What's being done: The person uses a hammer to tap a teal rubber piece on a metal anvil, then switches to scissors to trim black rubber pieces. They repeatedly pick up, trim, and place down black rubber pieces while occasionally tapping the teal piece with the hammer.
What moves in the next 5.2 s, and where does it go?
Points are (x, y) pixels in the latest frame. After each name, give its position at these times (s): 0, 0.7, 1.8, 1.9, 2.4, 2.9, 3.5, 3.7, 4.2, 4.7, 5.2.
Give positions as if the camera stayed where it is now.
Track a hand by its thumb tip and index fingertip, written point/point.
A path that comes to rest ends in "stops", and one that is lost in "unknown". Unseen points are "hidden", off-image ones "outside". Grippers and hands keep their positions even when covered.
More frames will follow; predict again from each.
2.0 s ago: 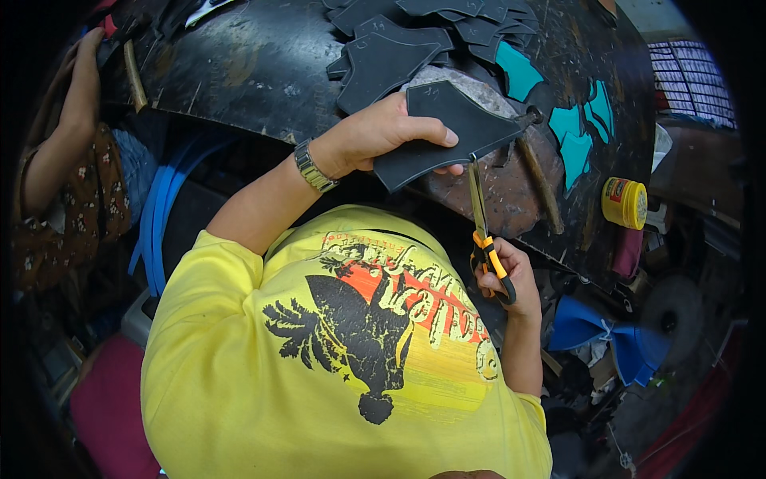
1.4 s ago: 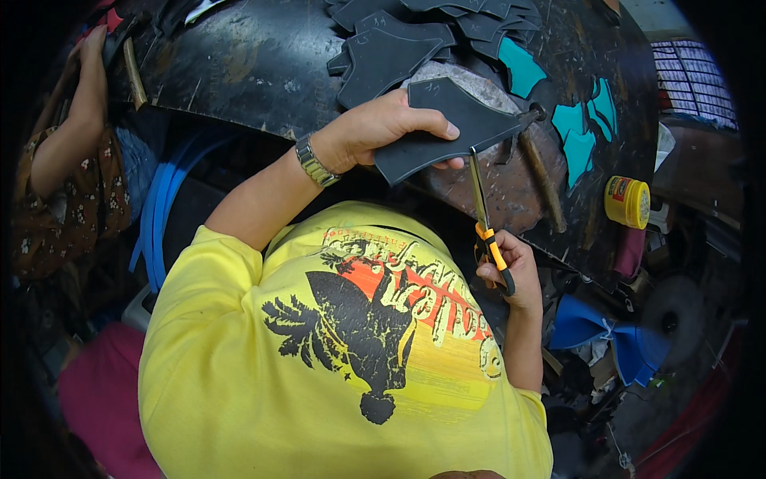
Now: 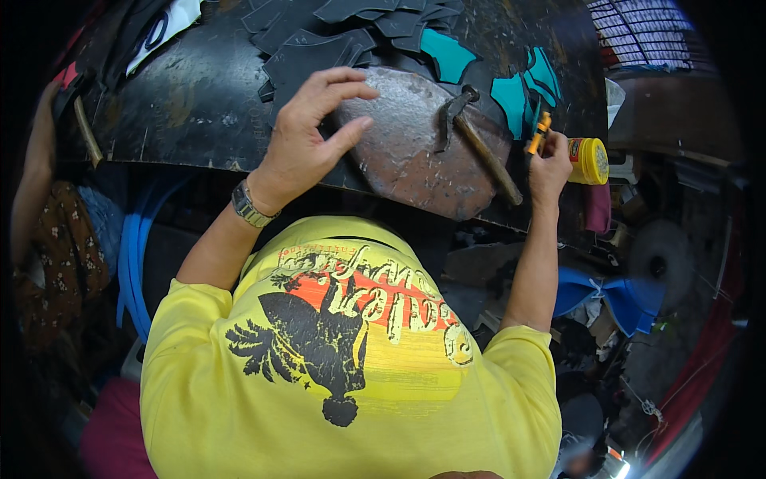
orange-handled scissors: (542, 126) (487, 170) (442, 239) (441, 234) (437, 234) (516, 173) (512, 94) (527, 96) (551, 129) (548, 169) (536, 185)
black and teal rubber piece: (511, 102) (414, 198) (364, 150) (364, 145) (360, 145) (310, 82) (299, 80) stops
black and teal rubber piece: (502, 96) (502, 96) (502, 96) (502, 96) (502, 96) (502, 96) (506, 89) (516, 96) (502, 117) (491, 155) (471, 183)
left hand: (362, 123)/(369, 95) (417, 201)/(408, 177) (383, 139)/(389, 123) (381, 135)/(387, 121) (374, 136)/(379, 121) (325, 83)/(317, 64) (344, 111)/(348, 88) (372, 136)/(381, 119) (429, 129)/(445, 85) (447, 152)/(467, 102) (436, 197)/(444, 176)
right hand: (532, 144)/(546, 138) (452, 195)/(473, 168) (439, 280)/(446, 259) (437, 276)/(446, 255) (433, 275)/(448, 257) (494, 204)/(511, 201) (512, 116)/(529, 109) (527, 122)/(540, 114) (518, 139)/(538, 126) (512, 185)/(536, 162) (498, 210)/(518, 188)

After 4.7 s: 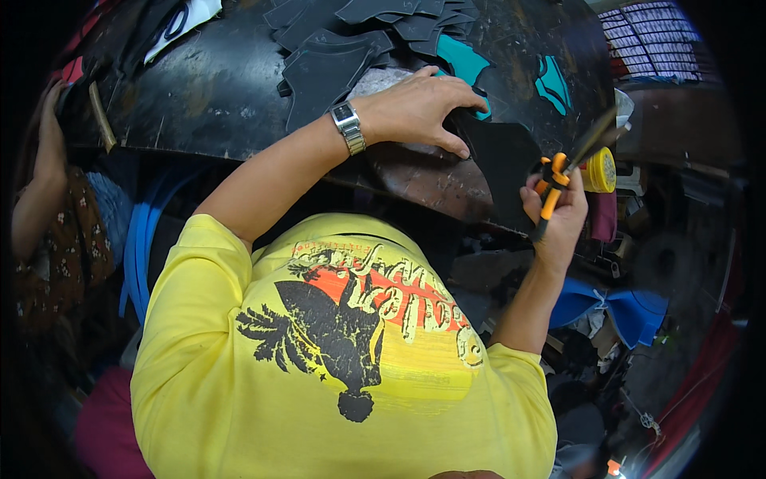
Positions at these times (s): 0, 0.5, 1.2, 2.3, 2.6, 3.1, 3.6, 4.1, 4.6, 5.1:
orange-handled scissors: (558, 175) (544, 191) (446, 229) (444, 227) (444, 225) (437, 220) (496, 187) (482, 211) (457, 204) (442, 212)
black and teal rubber piece: (503, 159) (483, 184) (435, 103) (434, 104) (435, 104) (426, 96) (387, 51) (349, 15) stops
black and teal rubber piece: (481, 105) (481, 105) (481, 105) (481, 105) (481, 105) (481, 105) (481, 105) (468, 80) (446, 108) (431, 97)
left hand: (459, 155)/(481, 108) (449, 196)/(457, 178) (418, 121)/(417, 119) (421, 120)/(427, 118) (422, 120)/(425, 119) (414, 113)/(417, 115) (382, 72)/(389, 29) (458, 81)/(456, 66) (427, 123)/(423, 117) (421, 108)/(428, 104)
right hand: (523, 190)/(546, 167) (508, 213)/(528, 192) (446, 269)/(443, 249) (440, 264)/(440, 241) (438, 262)/(436, 236) (426, 258)/(447, 247) (465, 215)/(486, 209) (464, 246)/(462, 231) (447, 241)/(443, 230) (435, 251)/(436, 237)

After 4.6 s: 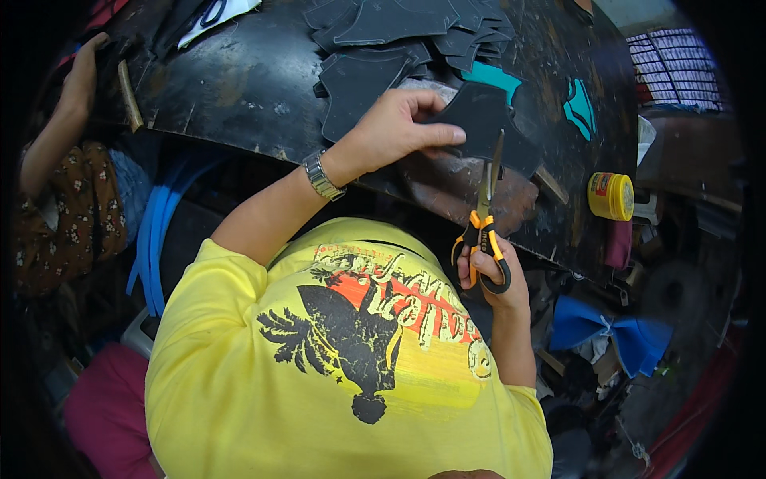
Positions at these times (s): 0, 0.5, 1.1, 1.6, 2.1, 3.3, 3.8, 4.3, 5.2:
orange-handled scissors: (482, 220) (468, 227) (467, 236) (465, 233) (463, 230) (576, 200) stops
black and teal rubber piece: (481, 126) (469, 115) (468, 113) (470, 110) (461, 108) (388, 67) stops
black and teal rubber piece: (582, 105) (582, 105) (582, 105) (582, 105) (582, 105) (582, 105) (581, 98) (604, 118) (529, 112)
black and teal rubber piece: hidden hidden hidden hidden hidden hidden hidden (605, 128) (599, 154)
left hand: (459, 137)/(455, 131) (455, 122)/(460, 119) (452, 121)/(457, 118) (452, 121)/(457, 113) (445, 118)/(448, 114) (408, 142)/(413, 127) (412, 166)/(422, 155) (457, 175)/(463, 169) (508, 138)/(493, 134)
right hand: (467, 255)/(463, 244) (454, 263)/(455, 250) (456, 272)/(456, 258) (454, 270)/(455, 252) (445, 266)/(462, 261) (578, 160)/(589, 162) (567, 100)/(583, 103) (616, 140)/(610, 134) (607, 171)/(600, 177)

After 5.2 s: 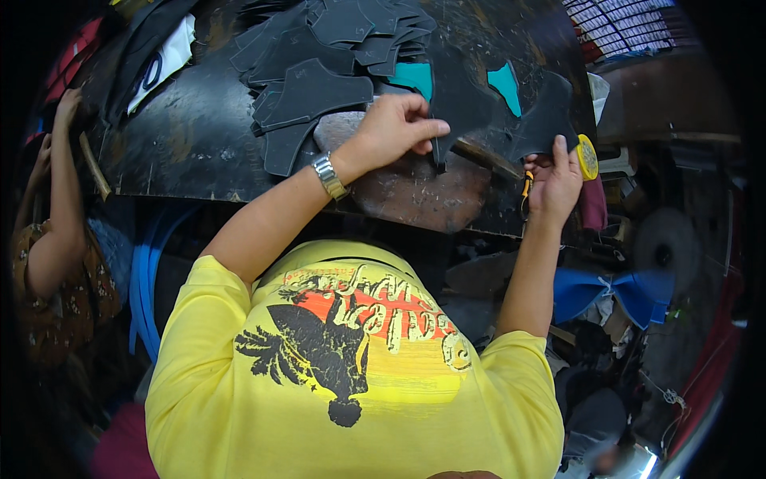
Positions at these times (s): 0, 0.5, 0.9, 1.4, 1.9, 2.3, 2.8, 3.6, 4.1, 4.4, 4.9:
orange-handled scissors: (528, 177) (528, 177) (528, 177) (533, 175) (454, 237) (438, 247) (439, 248) (437, 245) (435, 244) (429, 243) (535, 130)
black and teal rubber piece: (461, 98) (432, 75) stops
black and teal rubber piece: (545, 121) (466, 164) (443, 190) (448, 191) (404, 140) (399, 140) (398, 141) (395, 138) (394, 138) (388, 133) (312, 82)
left hand: (445, 129)/(431, 129) (454, 168)/(457, 149) (416, 197)/(429, 172) (433, 201)/(426, 175) (409, 153)/(408, 147) (404, 156)/(405, 146) (398, 157)/(405, 147) (395, 155)/(403, 146) (396, 153)/(402, 145) (392, 149)/(394, 137) (315, 91)/(287, 59)
right hand: (557, 135)/(552, 143) (483, 183)/(472, 175) (502, 189)/(499, 180) (534, 203)/(540, 200) (451, 275)/(442, 246) (441, 283)/(431, 258) (443, 284)/(430, 254) (435, 279)/(429, 253) (432, 280)/(427, 253) (431, 277)/(433, 267) (512, 155)/(533, 159)

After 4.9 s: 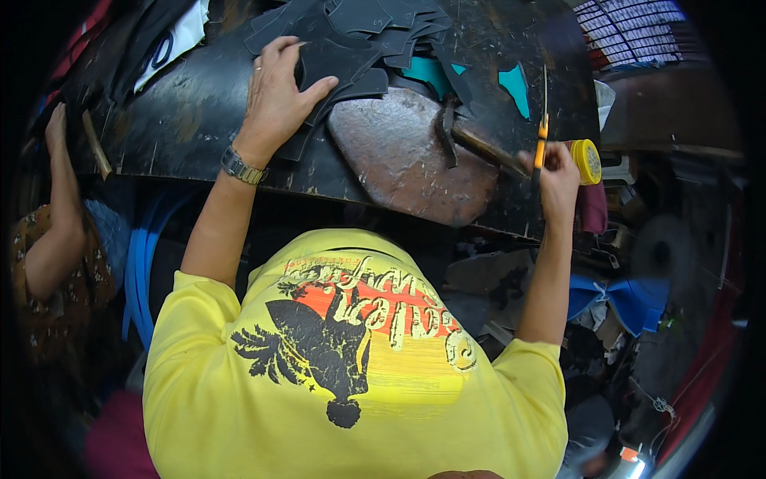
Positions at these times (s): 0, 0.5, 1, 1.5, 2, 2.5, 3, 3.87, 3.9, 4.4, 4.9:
orange-handled scissors: (543, 132) (519, 81) (534, 97) (530, 136) (447, 221) (433, 228) (434, 230) (430, 235) (430, 235) (433, 223) (538, 180)
black and teal rubber piece: (515, 86) (512, 81) (522, 102) (459, 164) (394, 107) (391, 110) (393, 110) (391, 113) (391, 113) (386, 108) (402, 154)
left hand: (328, 79)/(302, 45) (349, 113)/(350, 89) (382, 160)/(391, 149) (415, 152)/(431, 119) (378, 125)/(382, 121) (383, 129)/(388, 118) (381, 130)/(386, 122) (380, 135)/(387, 123) (380, 135)/(387, 123) (379, 129)/(380, 119) (381, 164)/(385, 107)
right hand: (520, 155)/(540, 160) (518, 100)/(533, 97) (526, 117)/(537, 118) (507, 187)/(497, 157) (446, 260)/(440, 246) (433, 267)/(433, 253) (431, 268)/(434, 251) (430, 272)/(429, 256) (429, 272)/(429, 256) (419, 261)/(442, 252) (526, 199)/(540, 208)

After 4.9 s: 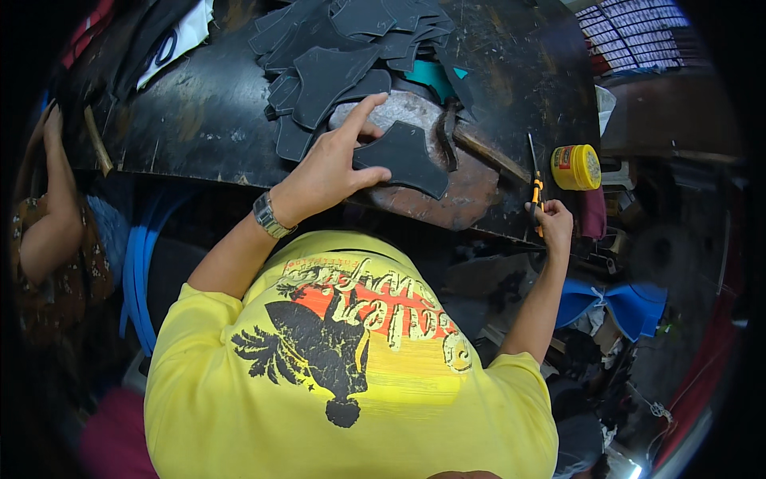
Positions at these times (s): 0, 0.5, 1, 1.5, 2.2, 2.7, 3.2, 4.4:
wooden-handled hammer: (481, 148) (483, 143) (471, 130) (473, 121) (463, 179) (459, 171) (442, 177) (448, 183)
black and teal rubber piece: (403, 157) (439, 174) (428, 180) (429, 175) (442, 182) (442, 183) (438, 188) (435, 189)
left hand: (382, 166)/(387, 110) (394, 168)/(405, 152) (397, 173)/(393, 156) (399, 170)/(397, 154) (421, 177)/(422, 168) (421, 177)/(420, 171) (416, 177)/(416, 170) (394, 186)/(398, 178)
right hand: (526, 203)/(539, 212) (491, 166)/(505, 149) (473, 138)/(488, 128) (480, 132)/(492, 128) (462, 214)/(470, 186) (468, 211)/(472, 181) (454, 216)/(460, 179) (452, 220)/(464, 193)

